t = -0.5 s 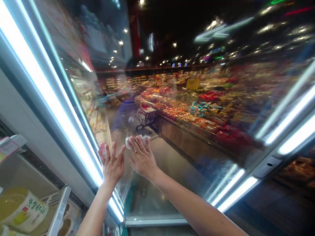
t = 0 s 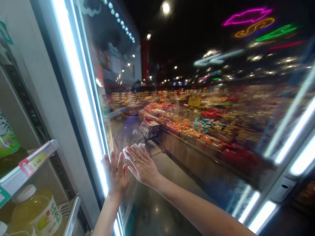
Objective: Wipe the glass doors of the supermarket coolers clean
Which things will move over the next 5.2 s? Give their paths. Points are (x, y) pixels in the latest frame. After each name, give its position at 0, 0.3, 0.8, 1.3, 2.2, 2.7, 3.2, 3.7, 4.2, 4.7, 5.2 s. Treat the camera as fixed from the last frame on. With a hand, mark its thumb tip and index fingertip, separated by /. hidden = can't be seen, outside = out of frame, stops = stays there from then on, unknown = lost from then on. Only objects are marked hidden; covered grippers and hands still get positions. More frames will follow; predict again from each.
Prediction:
white cleaning wipe: (133, 151) (139, 121) (158, 94) (216, 37) (296, 49) (285, 46) (250, 30) (174, 119) (223, 136) (220, 182) (204, 221)
left hand: (126, 163)/(124, 154) (130, 146)/(129, 132) (142, 117)/(147, 98) (172, 91)/(186, 65) (244, 79)/(275, 47) (233, 83)/(261, 52) (191, 96)/(201, 69) (154, 123)/(154, 104) (170, 168)/(177, 156) (184, 201)/(193, 196) (181, 221)/(185, 220)
right hand: (128, 161)/(124, 146) (132, 141)/(131, 122) (148, 111)/(148, 83) (189, 85)/(201, 43) (264, 91)/(293, 47) (257, 91)/(272, 49) (218, 89)/(228, 44) (173, 137)/(172, 108) (200, 157)/(211, 139) (204, 198)/(213, 186) (191, 225)/(200, 221)

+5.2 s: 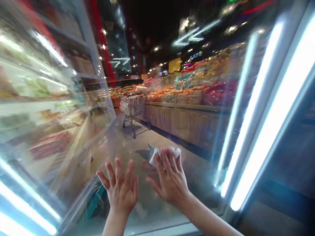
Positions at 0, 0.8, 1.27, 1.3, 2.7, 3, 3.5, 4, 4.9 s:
white cleaning wipe: (165, 155) (144, 175) (127, 183) (128, 177) (221, 168) (207, 165) (152, 158) (98, 161) (140, 169)
left hand: (135, 174)/(131, 162) (121, 185)/(116, 176) (97, 187)/(85, 179) (97, 187)/(84, 179) (174, 175)/(185, 162) (154, 175)/(161, 163) (113, 179)/(108, 167) (81, 186)/(67, 176) (113, 174)/(107, 162)
right hand: (148, 173)/(155, 153) (133, 181)/(134, 169) (120, 193)/(113, 180) (119, 191)/(113, 178) (198, 173)/(217, 158) (185, 170)/(203, 155) (134, 174)/(140, 157) (91, 184)/(83, 168) (126, 180)/(129, 161)

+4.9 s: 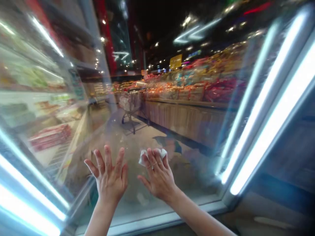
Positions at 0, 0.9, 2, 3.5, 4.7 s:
white cleaning wipe: (153, 157) (238, 112) (107, 145) (145, 164) (209, 164)
left hand: (124, 163)/(122, 149) (171, 147)/(185, 130) (89, 177)/(75, 170) (122, 188)/(120, 179) (138, 179)/(138, 173)
right hand: (138, 168)/(143, 148) (199, 138)/(232, 116) (105, 183)/(94, 158) (138, 192)/(131, 176) (196, 175)/(209, 164)

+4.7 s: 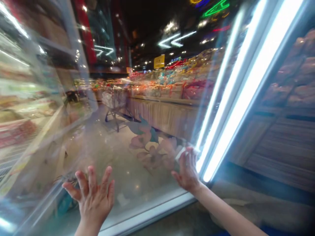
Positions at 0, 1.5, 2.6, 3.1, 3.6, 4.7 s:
white cleaning wipe: (186, 154) (128, 149) outside (31, 142) (113, 137) (193, 147)
left hand: (112, 180)/(109, 171) (79, 185)/(71, 172) (52, 184)/(16, 176) (55, 184)/(21, 175) (84, 182)/(67, 171) (127, 187)/(130, 175)
right hand: (174, 168)/(185, 154) (105, 176)/(109, 155) outside (50, 176)/outside (111, 177)/(93, 149) (180, 153)/(195, 137)

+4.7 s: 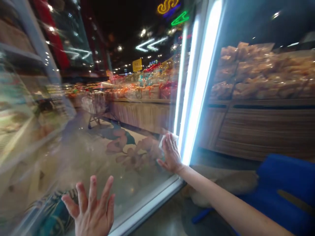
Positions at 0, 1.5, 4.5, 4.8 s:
white cleaning wipe: (168, 142) (15, 191) (178, 57) (154, 55)
left hand: (112, 193)/(111, 180) (2, 225)/outside (132, 133)/(134, 108) (113, 136)/(114, 110)
right hand: (160, 150)/(168, 133) (25, 231)/outside (157, 100)/(168, 59) (133, 112)/(137, 65)

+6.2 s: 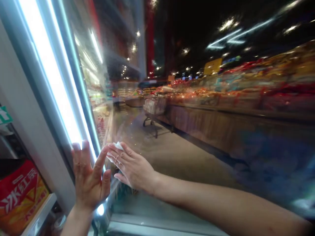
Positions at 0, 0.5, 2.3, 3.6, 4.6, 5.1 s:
white cleaning wipe: (116, 151) (130, 199) hidden hidden outside outside
left hand: (105, 166)/(104, 150) (114, 190)/(118, 177) unknown
right hand: (118, 185)/(109, 163) (140, 207)/(123, 194) unknown

